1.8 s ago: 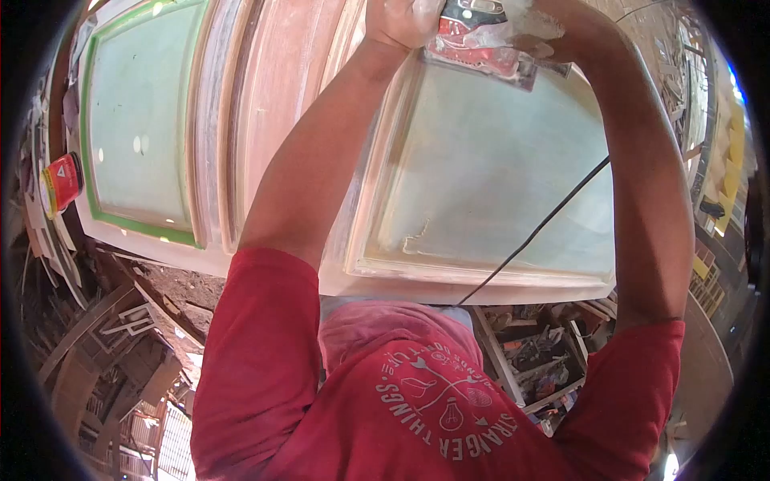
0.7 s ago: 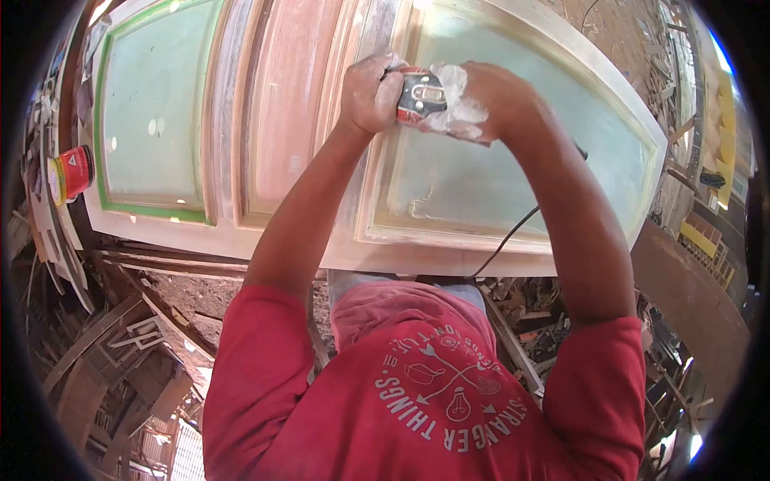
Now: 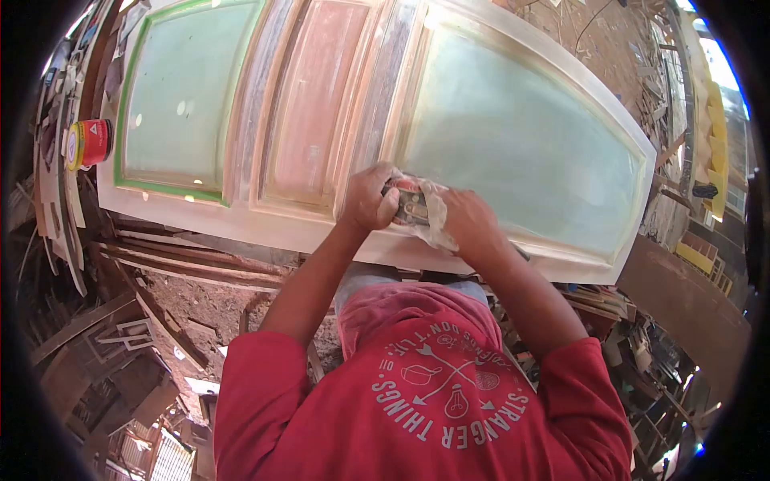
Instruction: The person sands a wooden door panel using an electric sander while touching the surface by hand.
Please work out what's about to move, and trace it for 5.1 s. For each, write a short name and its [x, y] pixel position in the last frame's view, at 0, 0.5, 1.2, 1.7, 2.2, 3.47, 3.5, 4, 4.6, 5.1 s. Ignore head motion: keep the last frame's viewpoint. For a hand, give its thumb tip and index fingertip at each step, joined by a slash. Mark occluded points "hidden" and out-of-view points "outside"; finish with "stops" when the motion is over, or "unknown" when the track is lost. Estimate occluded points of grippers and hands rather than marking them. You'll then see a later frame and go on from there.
red and black electric sander: [417, 206] [470, 180] [488, 61] [552, 104] [498, 48] [586, 114] [585, 113] [608, 132] [519, 61] [560, 87]
black power cord: [485, 262] [490, 263] [506, 218] [520, 226] [519, 240] [589, 240] [589, 239] [603, 233] [584, 221] [586, 204]
left hand: [400, 189]/[400, 180] [461, 160]/[459, 148] [437, 198]/[422, 156] [456, 141]/[441, 104] [457, 142]/[443, 106] [454, 139]/[447, 104] [454, 138]/[446, 105] [460, 138]/[448, 104] [460, 139]/[447, 102] [458, 141]/[442, 102]
right hand: [424, 224]/[426, 191] [450, 188]/[464, 154] [488, 65]/[506, 56] [547, 108]/[566, 106] [492, 66]/[507, 55] [585, 120]/[589, 113] [583, 120]/[588, 110] [610, 140]/[619, 121] [521, 72]/[526, 46] [564, 100]/[570, 74]

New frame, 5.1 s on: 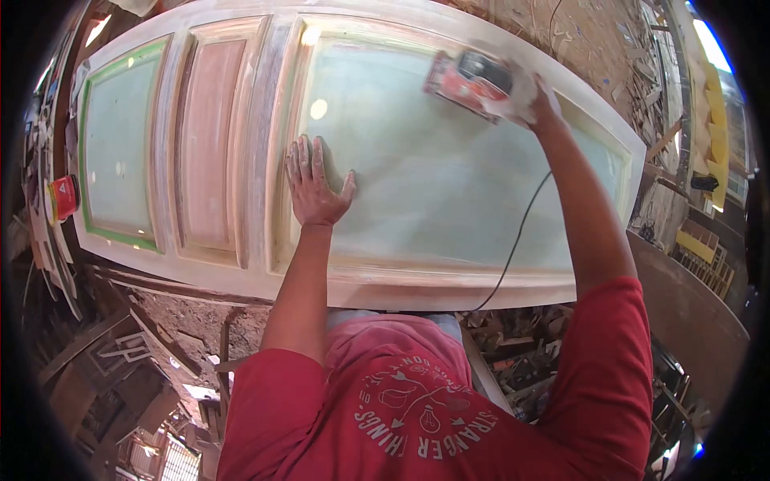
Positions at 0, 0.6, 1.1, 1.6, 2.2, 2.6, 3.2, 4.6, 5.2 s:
red and black electric sander: [479, 84] [547, 121] [577, 141] [546, 109] [379, 68] [387, 98] [560, 165] [502, 206] [590, 241]
black power cord: [517, 240] [553, 248] [569, 255] [571, 237] [499, 214] [491, 229] [550, 268] [504, 311] [571, 304]
left hand: [349, 175]/[316, 137] [453, 115]/[439, 70] [407, 99]/[381, 62] [405, 97]/[373, 59] [391, 141]/[349, 117] [434, 216]/[414, 176] [490, 182]/[483, 140] [447, 164]/[440, 132] [497, 176]/[496, 140]
right hand: [482, 102]/[497, 63] [551, 135]/[566, 106] [582, 155]/[594, 130] [554, 125]/[560, 95] [379, 73]/[384, 31] [405, 116]/[398, 61] [561, 174]/[579, 158] [495, 227]/[517, 202] [591, 241]/[603, 244]

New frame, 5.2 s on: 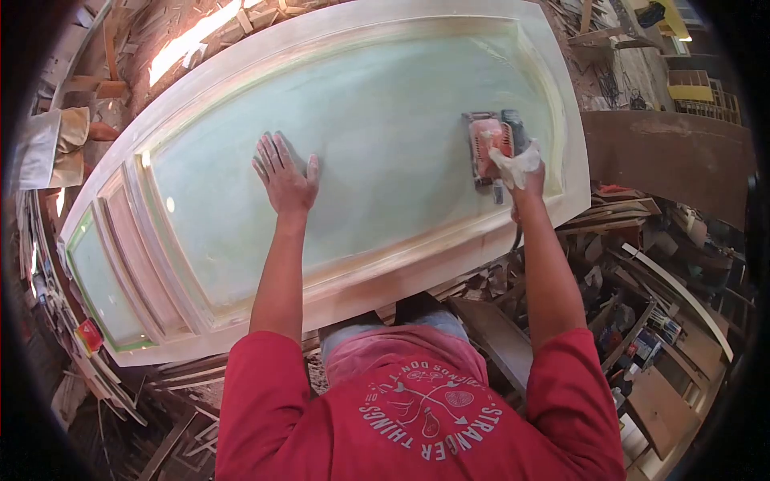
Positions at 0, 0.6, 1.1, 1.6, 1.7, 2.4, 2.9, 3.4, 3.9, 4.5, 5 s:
red and black electric sander: [497, 148] [436, 71] [539, 122] [489, 147] [495, 153] [555, 131] [585, 146] [592, 160] [578, 97] [588, 199] [590, 123]
black power cord: [516, 240] [501, 237] [524, 236] hidden hidden hidden hidden hidden [584, 196] [596, 193] [606, 190]
left hand: [315, 159]/[278, 134] [324, 154]/[299, 122] [324, 154]/[301, 123] [323, 153]/[301, 125] [324, 154]/[299, 128] [480, 151]/[465, 113] [475, 150]/[467, 111] stops
right hand: [492, 148]/[524, 141] [431, 74]/[456, 63] [535, 115]/[562, 122] [484, 159]/[506, 154] [491, 165]/[512, 161] [554, 123]/[565, 136] [584, 155]/[592, 143] [592, 164]/[600, 160] [580, 93]/[591, 84] [589, 208]/[600, 197] [594, 131]/[599, 118]

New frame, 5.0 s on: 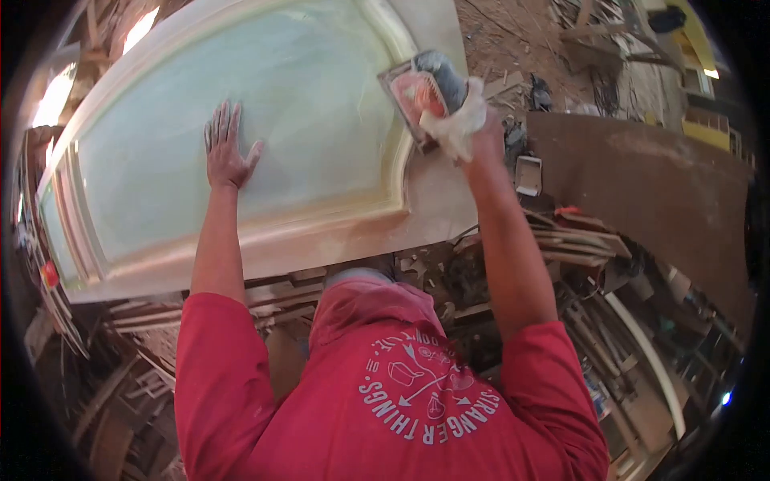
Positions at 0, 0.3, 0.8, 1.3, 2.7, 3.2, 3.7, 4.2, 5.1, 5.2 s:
red and black electric sander: [430, 99] [442, 63] [418, 200] [443, 64] [427, 72] outside [440, 48] outside outside outside
left hand: [258, 141]/[237, 104] [256, 136]/[233, 102] [250, 134]/[229, 126] [448, 187]/[422, 168] [420, 165]/[399, 162] [443, 82]/[418, 77] [432, 134]/[414, 126] [454, 80]/[427, 59] [431, 139]/[408, 134] [427, 146]/[405, 140]
right hand: [426, 111]/[463, 91] [442, 74]/[468, 51] [435, 228]/[431, 175] [460, 81]/[460, 42] [438, 87]/[412, 43] outside [476, 58]/[432, 26] outside outside outside

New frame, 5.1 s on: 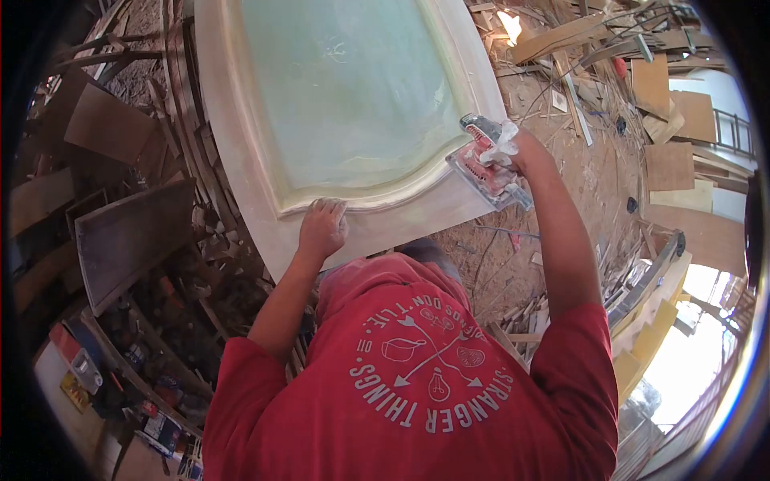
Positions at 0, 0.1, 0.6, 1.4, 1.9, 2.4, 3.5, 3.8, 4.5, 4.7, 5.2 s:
red and black electric sander: [487, 156] [477, 158] [402, 189] [449, 174] [458, 103] [408, 55] [422, 77] [433, 73] [413, 86] [398, 66] [429, 98]
black power cord: hidden hidden hidden hidden hidden [482, 194] [447, 187] [466, 177] [491, 171] [495, 131] [487, 98]
left hand: [342, 222]/[343, 203] [336, 221]/[336, 202] [311, 219]/[309, 201] [349, 225]/[346, 207] [430, 208]/[420, 190] [487, 179]/[474, 163] [460, 350]/[454, 350] [509, 329]/[504, 331] [529, 297]/[523, 304] [555, 256]/[552, 266] [590, 149]/[587, 152]
right hand: [481, 157]/[494, 140] [473, 158]/[484, 142] [393, 197]/[405, 178] [451, 190]/[473, 163] [463, 122]/[475, 96] [395, 65]/[418, 44] [416, 93]/[423, 62] [425, 87]/[428, 59] [413, 96]/[405, 62] [408, 78]/[387, 49] [444, 99]/[410, 90]

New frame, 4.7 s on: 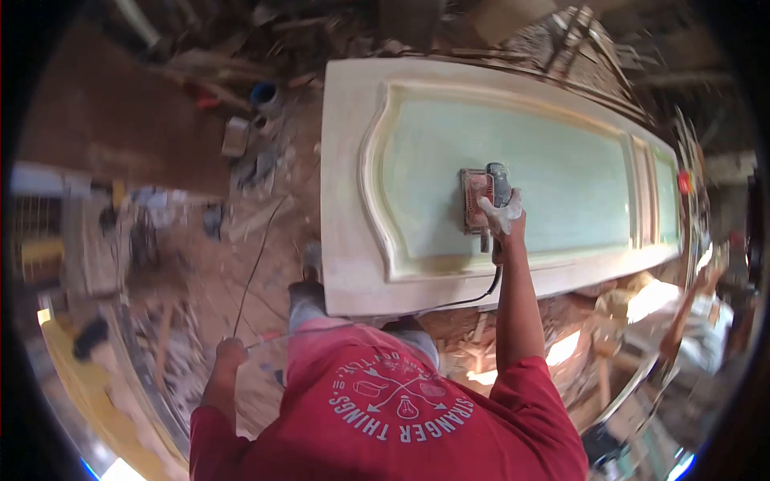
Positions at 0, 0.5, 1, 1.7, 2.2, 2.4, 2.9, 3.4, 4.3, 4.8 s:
red and black electric sander: [491, 198] [462, 210] [475, 220] [472, 269] [437, 272] [451, 271] [448, 273] [472, 270] [463, 271] [443, 265]
black power cord: [397, 315] [430, 318] [452, 316] [493, 311] [485, 301] [496, 297] [497, 301] [503, 323] [507, 314] [521, 279]
left hand: [254, 354]/[244, 350] [368, 420]/[364, 418] [370, 385]/[360, 390] [471, 398]/[469, 403] [454, 388]/[453, 398] [453, 387]/[452, 390] [454, 386]/[448, 392] [464, 323]/[436, 310] [462, 268]/[459, 268] [426, 272]/[426, 268]
right hand: [481, 200]/[506, 195] [460, 221]/[471, 197] [476, 234]/[484, 206] [486, 284]/[476, 252] [450, 288]/[435, 256] [461, 278]/[453, 255] [456, 283]/[450, 259] [483, 286]/[474, 258] [478, 290]/[469, 257] [452, 283]/[434, 258]

